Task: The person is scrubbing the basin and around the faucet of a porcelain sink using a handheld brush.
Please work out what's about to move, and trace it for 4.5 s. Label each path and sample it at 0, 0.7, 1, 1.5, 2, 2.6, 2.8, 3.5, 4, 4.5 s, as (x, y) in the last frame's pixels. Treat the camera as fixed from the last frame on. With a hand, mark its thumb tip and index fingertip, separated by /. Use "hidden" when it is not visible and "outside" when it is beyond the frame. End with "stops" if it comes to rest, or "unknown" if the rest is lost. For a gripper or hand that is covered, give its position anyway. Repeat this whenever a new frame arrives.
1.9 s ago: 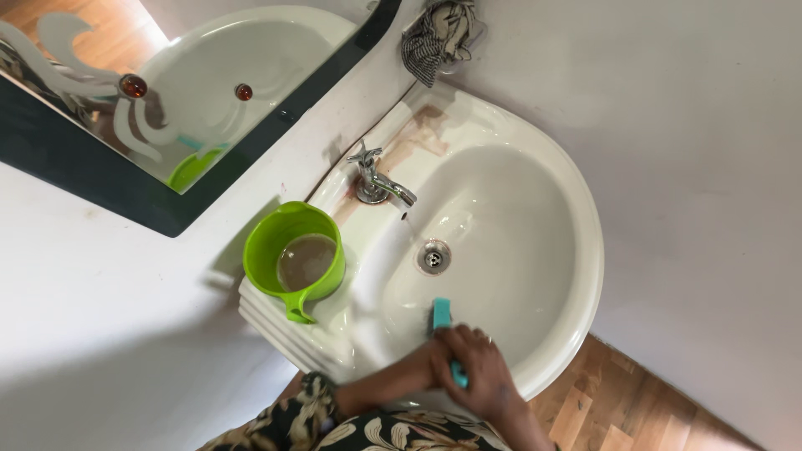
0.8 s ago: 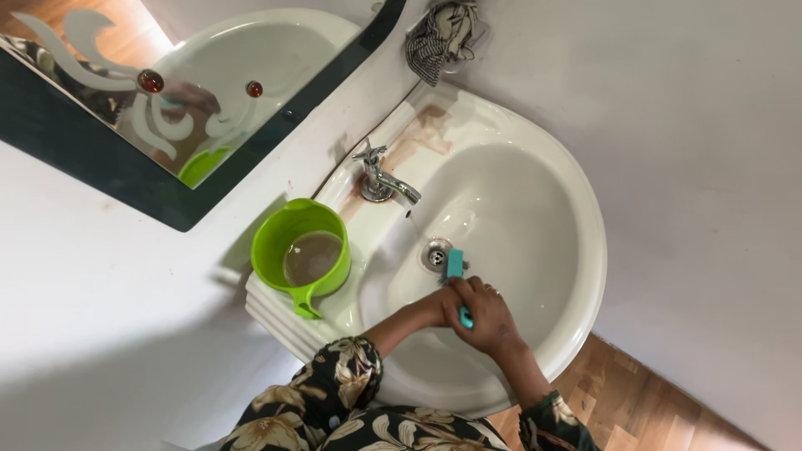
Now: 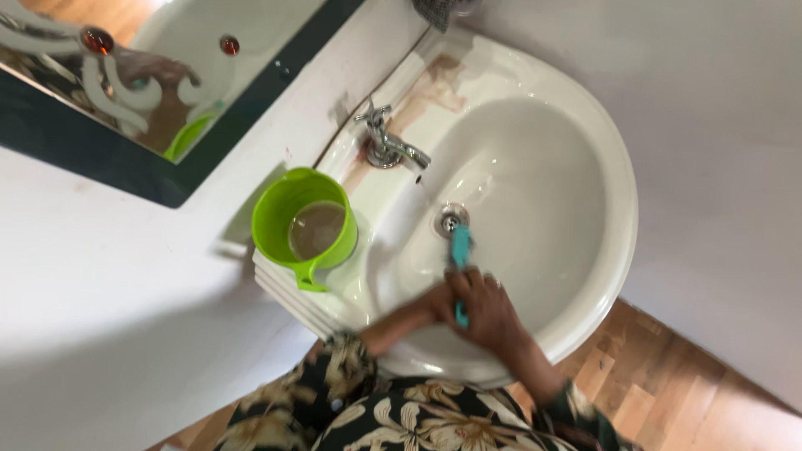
teal scrub brush: (460, 274) (458, 273) (463, 240) (476, 267) (472, 240) (445, 284) (447, 280) (457, 299) (458, 278) (454, 255)
left hand: (471, 321)/(483, 301) (485, 299)/(488, 283) (486, 263)/(487, 256) (498, 290)/(501, 282) (496, 280)/(510, 261) (488, 307)/(495, 294) (480, 314)/(482, 307) (475, 325)/(481, 312) (474, 307)/(480, 297) (475, 287)/(478, 280)
right hand: (443, 310)/(449, 268) (451, 306)/(454, 273) (461, 258)/(460, 235) (487, 304)/(475, 263) (471, 272)/(473, 239) (462, 302)/(452, 277) (459, 287)/(449, 265) (454, 321)/(451, 287) (441, 297)/(451, 276) (442, 277)/(449, 256)

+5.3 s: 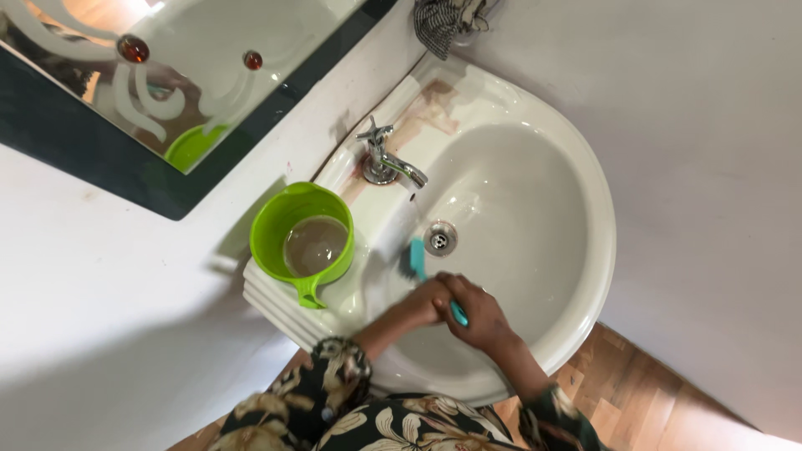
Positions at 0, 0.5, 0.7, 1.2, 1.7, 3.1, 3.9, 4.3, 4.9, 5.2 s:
teal scrub brush: (431, 284) (436, 288) (473, 324) (463, 307) (465, 293) (471, 331) (459, 333) (462, 341) (425, 301) (447, 333)
left hand: (458, 311)/(457, 305) (461, 321)/(461, 319) (471, 360)/(482, 346) (473, 338)/(484, 313) (462, 325)/(466, 321) (462, 356)/(477, 339) (463, 348)/(468, 331) (461, 357)/(464, 344) (447, 321)/(450, 309) (449, 357)/(456, 339)
right hand: (437, 299)/(436, 273) (437, 303)/(437, 280) (447, 340)/(447, 319) (437, 330)/(437, 311) (441, 312)/(444, 302) (445, 348)/(443, 329) (446, 346)/(443, 325) (446, 354)/(444, 334) (423, 326)/(415, 294) (434, 357)/(425, 330)

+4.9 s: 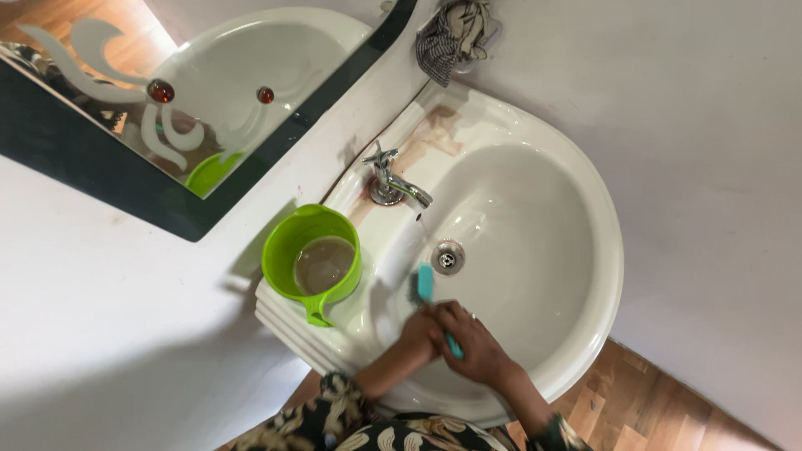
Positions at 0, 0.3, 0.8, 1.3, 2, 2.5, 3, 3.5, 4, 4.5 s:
teal scrub brush: (435, 312) (458, 344) (459, 313) (434, 305) (459, 330) (467, 297) (476, 292) (474, 335) (460, 340) (451, 327)
left hand: (459, 332)/(461, 321) (461, 369)/(468, 351) (466, 336)/(466, 329) (447, 333)/(451, 322) (458, 348)/(462, 330) (479, 322)/(482, 307) (481, 324)/(488, 317) (470, 361)/(479, 339) (472, 358)/(471, 335) (463, 345)/(467, 325)
right hand: (432, 335)/(424, 304) (443, 366)/(434, 339) (441, 330)/(438, 316) (423, 332)/(413, 301) (440, 339)/(434, 323) (454, 316)/(451, 299) (458, 311)/(455, 295) (450, 339)/(451, 322) (455, 349)/(441, 321) (447, 341)/(432, 317)

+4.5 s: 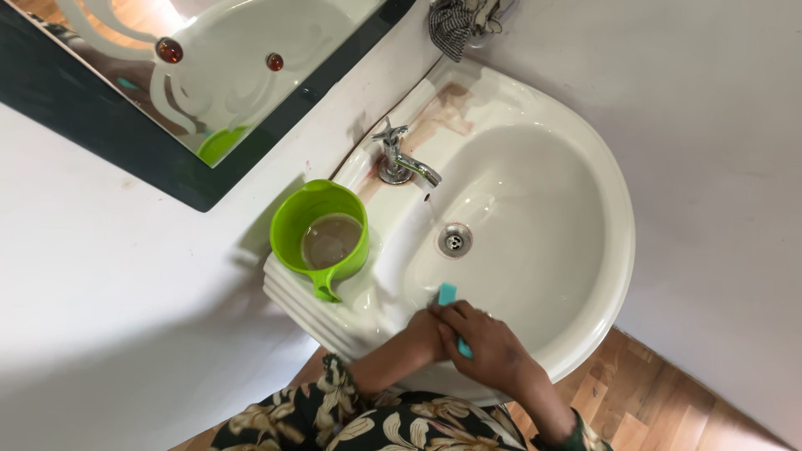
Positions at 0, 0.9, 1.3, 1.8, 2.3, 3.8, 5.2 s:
teal scrub brush: (454, 319) (474, 303) (469, 292) (468, 283) (461, 268) (474, 292) (520, 207)
left hand: (464, 338)/(468, 319) (484, 322)/(489, 300) (445, 302)/(442, 272) (451, 288)/(451, 262) (453, 269)/(462, 250) (460, 265)/(457, 249) (464, 273)/(462, 255)
right hand: (450, 332)/(436, 308) (455, 313)/(444, 298) (463, 324)/(465, 302) (474, 331)/(463, 297) (462, 306)/(456, 273) (488, 325)/(467, 313) (517, 250)/(510, 237)

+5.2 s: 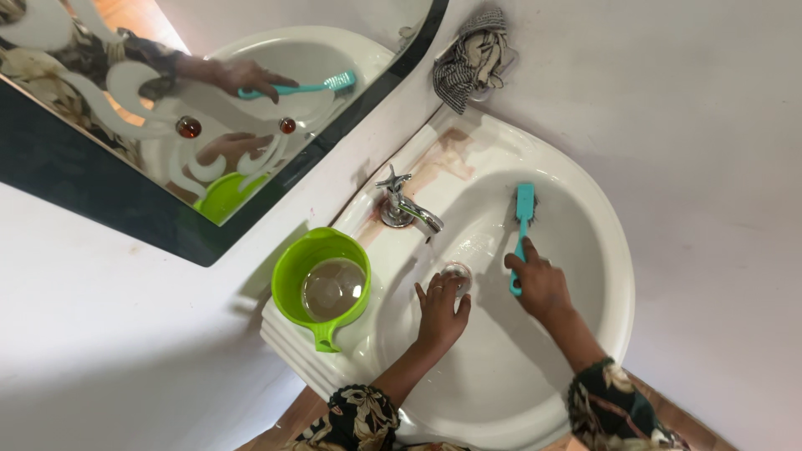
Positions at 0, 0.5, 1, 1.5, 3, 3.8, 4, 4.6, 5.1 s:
teal scrub brush: (521, 237) (513, 265) (502, 330) (514, 359) (473, 327) (443, 342) (456, 324) (440, 365) (463, 336)
left hand: (467, 300)/(465, 283) (471, 299)/(468, 280) (471, 299)/(467, 280) (469, 301)/(469, 282) (472, 296)/(473, 284) (458, 281)/(464, 279) (441, 270)/(450, 267) (446, 274)/(452, 271) (456, 283)/(459, 278)
right hand: (520, 278)/(512, 265) (511, 300)/(502, 287) (504, 356)/(498, 352) (503, 379)/(500, 373) (469, 362)/(463, 344) (464, 371)/(447, 358) (465, 367)/(450, 355) (449, 398)/(439, 384) (467, 370)/(456, 358)

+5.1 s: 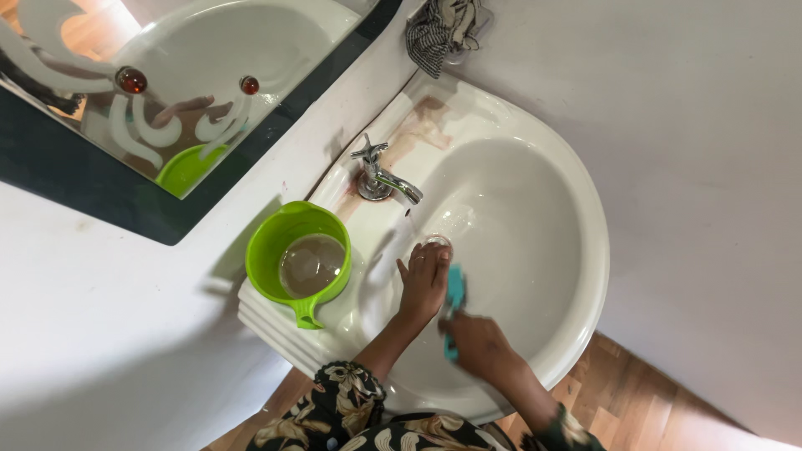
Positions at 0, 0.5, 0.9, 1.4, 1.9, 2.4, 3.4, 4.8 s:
teal scrub brush: (452, 311) (449, 280) (454, 261) (455, 250) (478, 272) (490, 231) (509, 240) (520, 293)
right hand: (458, 344)/(446, 333) (452, 322)/(447, 314) (464, 303)/(456, 287) (464, 266)/(451, 254) (492, 306)/(478, 297) (506, 276)/(486, 260) (526, 277)/(512, 267) (533, 327)/(514, 311)

